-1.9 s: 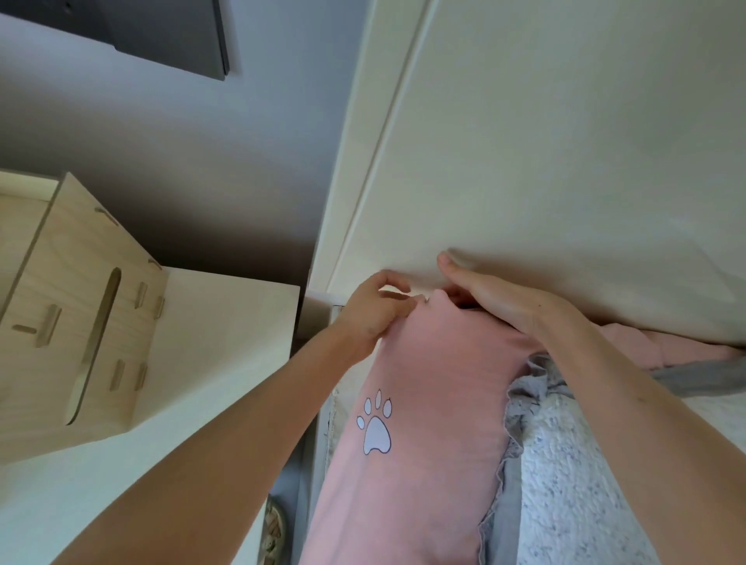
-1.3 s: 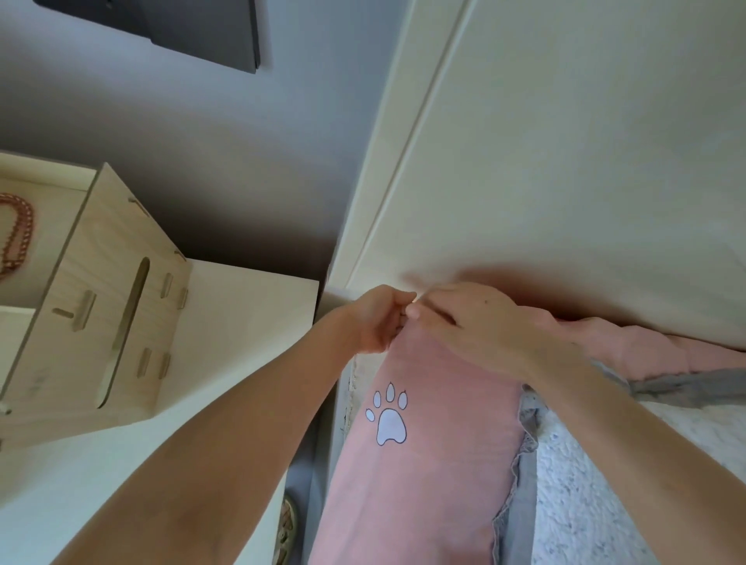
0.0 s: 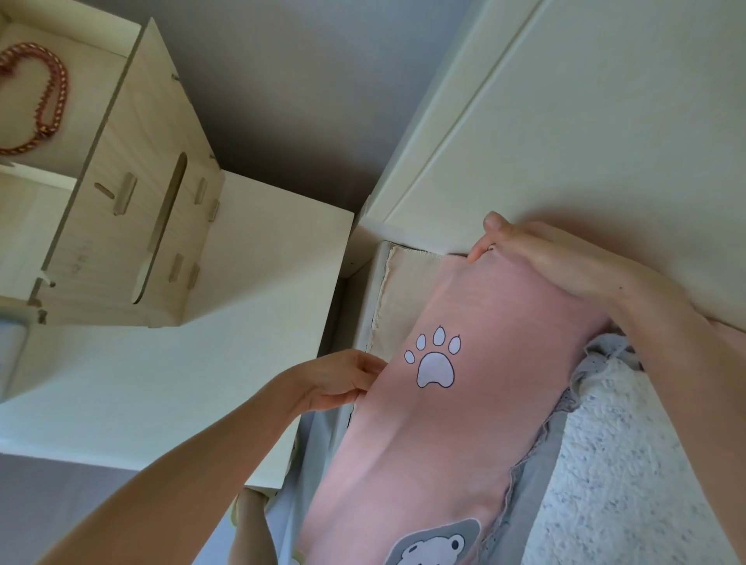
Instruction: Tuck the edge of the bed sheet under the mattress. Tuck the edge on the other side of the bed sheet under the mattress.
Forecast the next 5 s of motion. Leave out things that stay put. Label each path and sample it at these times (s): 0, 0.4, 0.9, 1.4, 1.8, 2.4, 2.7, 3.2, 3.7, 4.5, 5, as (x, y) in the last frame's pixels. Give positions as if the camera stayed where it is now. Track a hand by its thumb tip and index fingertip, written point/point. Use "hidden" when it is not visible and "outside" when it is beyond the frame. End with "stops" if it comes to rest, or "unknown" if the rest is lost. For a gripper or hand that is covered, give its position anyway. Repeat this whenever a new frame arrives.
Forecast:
pink bear-print bed sheet: (449, 414) (451, 412) (451, 404) (422, 389) (412, 389) (403, 425) (391, 536) outside stops
thin mattress: (402, 303) (404, 302) (400, 293) (396, 271) hidden hidden hidden hidden hidden hidden hidden
left hand: (386, 390)/(405, 387) (376, 370)/(384, 380) (404, 360)/(422, 369) (394, 266)/(419, 315) (398, 281)/(399, 287) (368, 287)/(379, 298) (347, 378)/(352, 393) outside unknown
right hand: (484, 209)/(461, 262) (489, 209)/(464, 263) (450, 210)/(443, 256) (413, 210)/(428, 247) (469, 278)/(471, 269) (457, 277)/(455, 246) (479, 495)/(477, 463) outside unknown

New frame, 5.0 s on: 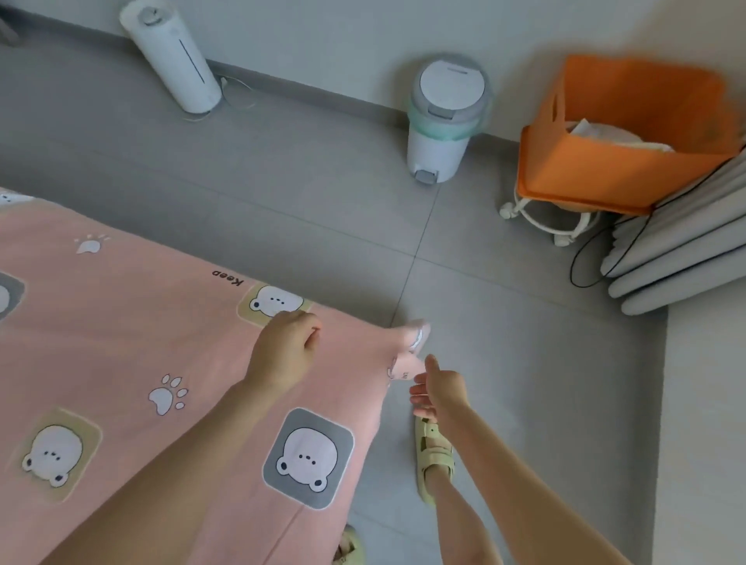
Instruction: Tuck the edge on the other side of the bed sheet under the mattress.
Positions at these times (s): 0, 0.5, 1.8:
pink bear-print bed sheet: (163, 384) (269, 355) (290, 342)
left hand: (307, 333)/(313, 335) (374, 308)/(363, 320) (377, 298)/(347, 337)
right hand: (424, 360)/(412, 383) (419, 333)/(426, 332) (381, 313)/(344, 319)

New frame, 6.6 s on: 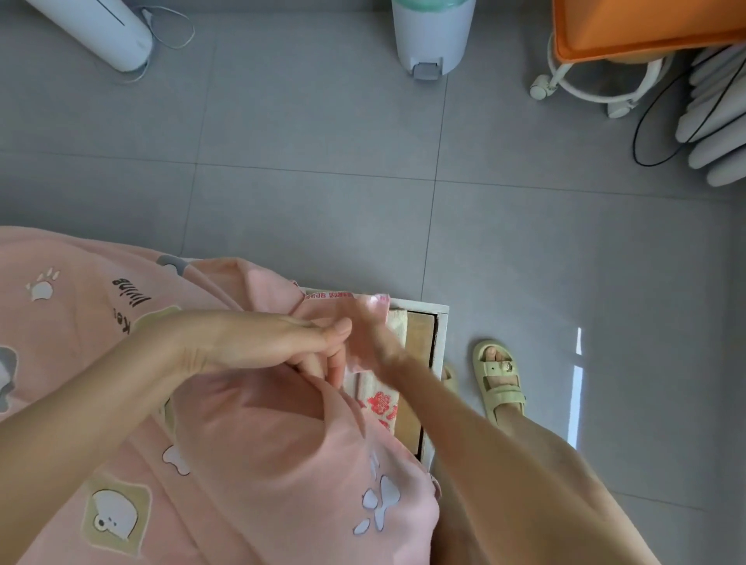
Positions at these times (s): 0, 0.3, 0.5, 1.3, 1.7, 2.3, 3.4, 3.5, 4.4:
pink bear-print bed sheet: hidden (234, 433) (279, 419) (306, 401) (286, 416) (124, 501) stops
thin mattress: hidden (304, 433) (336, 408) (358, 385) hidden hidden hidden hidden hidden

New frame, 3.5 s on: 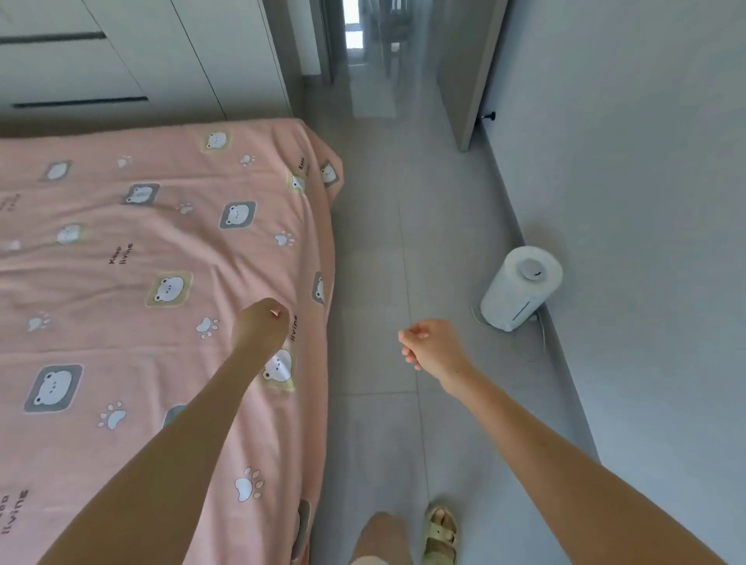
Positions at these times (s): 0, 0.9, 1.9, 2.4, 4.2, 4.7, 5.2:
pink bear-print bed sheet: (152, 320) (152, 320) (255, 125) (268, 114) (255, 83) (246, 98) (251, 131)
thin mattress: hidden hidden hidden hidden (272, 80) (267, 84) (271, 125)
left hand: (277, 310)/(283, 312) (281, 83)/(282, 94) (289, 119)/(290, 124) (294, 117)/(295, 119) (277, 69)/(277, 90) (277, 78)/(270, 90) (289, 112)/(290, 121)
right hand: (403, 334)/(403, 345) (347, 95)/(346, 102) (309, 140)/(309, 135) (326, 122)/(329, 112) (274, 97)/(270, 103) (264, 117)/(256, 124) (297, 140)/(291, 148)

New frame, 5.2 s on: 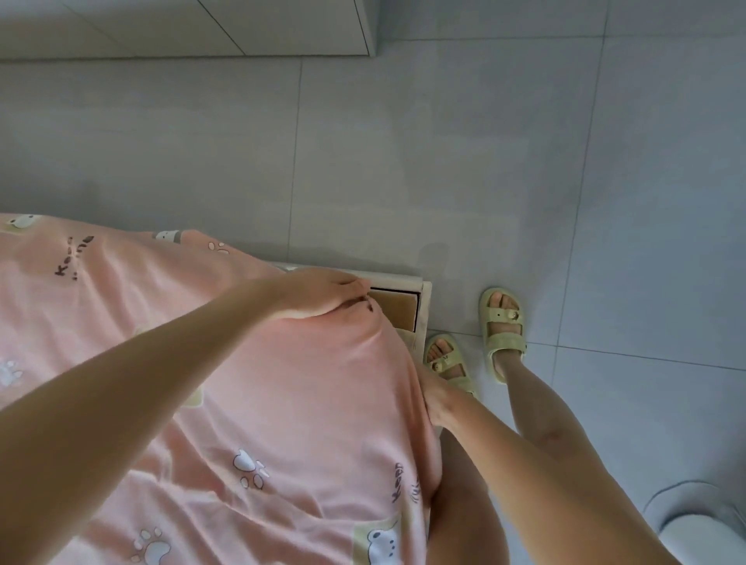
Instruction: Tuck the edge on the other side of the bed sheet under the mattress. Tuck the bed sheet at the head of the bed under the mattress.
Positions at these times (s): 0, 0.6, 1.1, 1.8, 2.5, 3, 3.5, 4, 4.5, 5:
pink bear-print bed sheet: (256, 419) (270, 401) (160, 467) stops
thin mattress: (315, 408) (327, 385) hidden hidden hidden hidden hidden hidden hidden hidden
left hand: (368, 278)/(370, 305) (313, 235)/(308, 255) (189, 363)/(197, 358) outside outside unknown
right hand: (386, 343)/(368, 356) (370, 331)/(387, 303) (336, 347)/(312, 300) outside outside unknown

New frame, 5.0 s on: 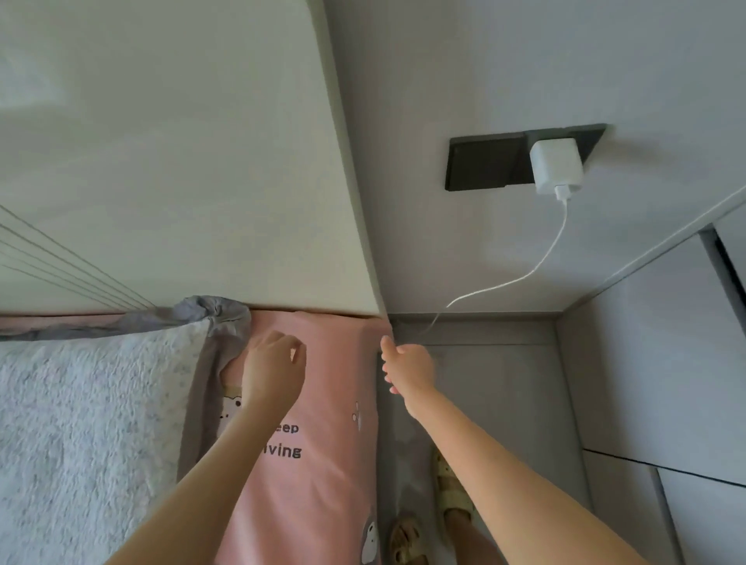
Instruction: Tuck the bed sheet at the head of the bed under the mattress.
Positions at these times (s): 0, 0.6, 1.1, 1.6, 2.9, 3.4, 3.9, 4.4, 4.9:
pink bear-print bed sheet: (315, 454) (315, 396) (308, 398) (311, 399) (289, 405) (302, 432) (298, 442) (305, 503) (311, 531)
thin mattress: hidden hidden hidden hidden (292, 391) (306, 409) hidden hidden hidden
left hand: (296, 343)/(297, 347) (326, 328)/(327, 321) (320, 340)/(323, 329) (327, 326)/(324, 321) (324, 321)/(327, 319) (348, 314)/(342, 322) (322, 357)/(321, 331) (321, 430)/(329, 421) (338, 450)/(346, 438)
right hand: (385, 337)/(381, 368) (371, 325)/(366, 329) (363, 328)/(360, 322) (362, 318)/(348, 322) (331, 338)/(312, 337) (364, 369)/(332, 397) (363, 347)/(346, 360) (391, 441)/(376, 441) (368, 474)/(358, 469)

